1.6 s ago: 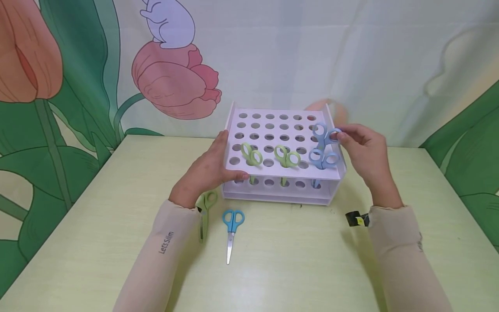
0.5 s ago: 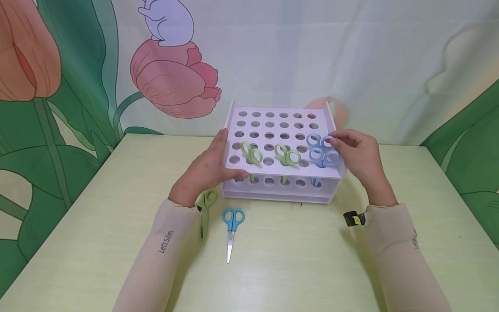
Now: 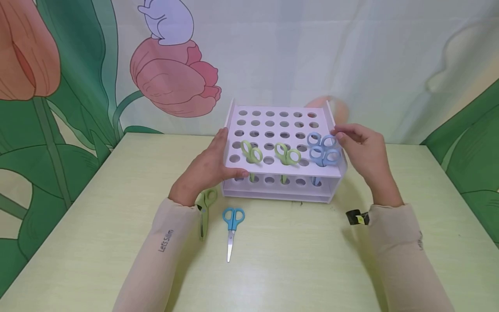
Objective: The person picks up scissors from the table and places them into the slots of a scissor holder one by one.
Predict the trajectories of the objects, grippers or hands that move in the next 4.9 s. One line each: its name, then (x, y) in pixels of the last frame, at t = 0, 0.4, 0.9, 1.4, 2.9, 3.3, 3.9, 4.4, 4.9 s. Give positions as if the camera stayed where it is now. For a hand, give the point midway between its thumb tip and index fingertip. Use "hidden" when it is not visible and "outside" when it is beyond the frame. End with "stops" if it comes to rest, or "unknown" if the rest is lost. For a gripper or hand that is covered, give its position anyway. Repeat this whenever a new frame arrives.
turquoise-handled scissors: (232, 230) (232, 230) (232, 230) (232, 230) (232, 230) (229, 240) (229, 244) (229, 244) (235, 229)
right hand: (329, 133) (333, 123) (301, 142) (267, 171) (241, 215) (238, 222) (239, 228) (242, 227) (241, 210)

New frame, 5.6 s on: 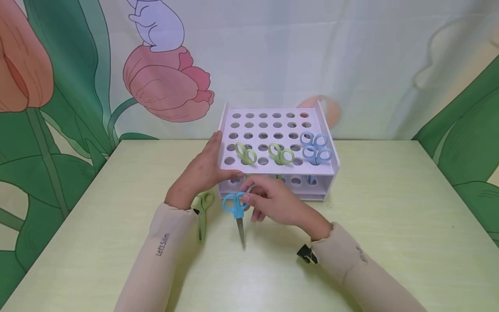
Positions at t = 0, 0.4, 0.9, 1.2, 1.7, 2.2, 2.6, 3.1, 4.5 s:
turquoise-handled scissors: (238, 216) (241, 207) (246, 194) (252, 178) (274, 138) (285, 126) (286, 132) (281, 140) (280, 144)
right hand: (242, 194) (247, 187) (256, 176) (266, 164) (292, 132) (296, 124) (294, 127) (286, 134) (287, 139)

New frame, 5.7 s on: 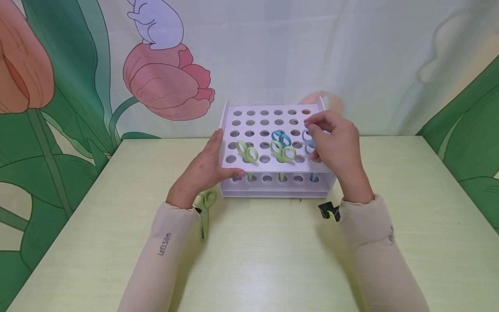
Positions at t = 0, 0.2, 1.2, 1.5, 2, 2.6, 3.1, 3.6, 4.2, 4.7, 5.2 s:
light green scissors: (205, 211) (205, 211) (205, 211) (205, 211) (205, 211) (205, 211) (205, 211) (205, 211) (205, 212) (214, 211) (218, 206)
right hand: (304, 128) (312, 126) (323, 142) (315, 147) stops

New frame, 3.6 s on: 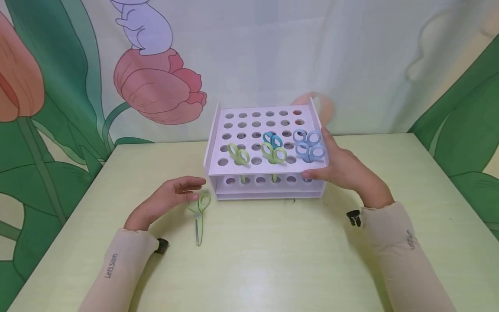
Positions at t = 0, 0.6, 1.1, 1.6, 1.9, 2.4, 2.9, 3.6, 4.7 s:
light green scissors: (198, 215) (200, 215) (209, 213) (212, 208) (212, 203) (207, 191) (204, 184) (192, 170) (228, 114)
left hand: (206, 187) (202, 202) (203, 204) (203, 201) (204, 196) (203, 180) (197, 168) (185, 156) (217, 102)

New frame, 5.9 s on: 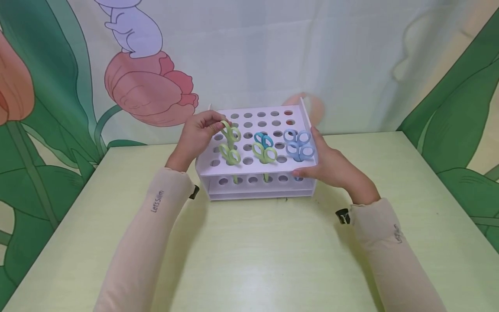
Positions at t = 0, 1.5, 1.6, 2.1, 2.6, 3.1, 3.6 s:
left hand: (228, 128) (226, 135) (225, 135) (227, 139) (229, 138) (229, 137) (214, 137)

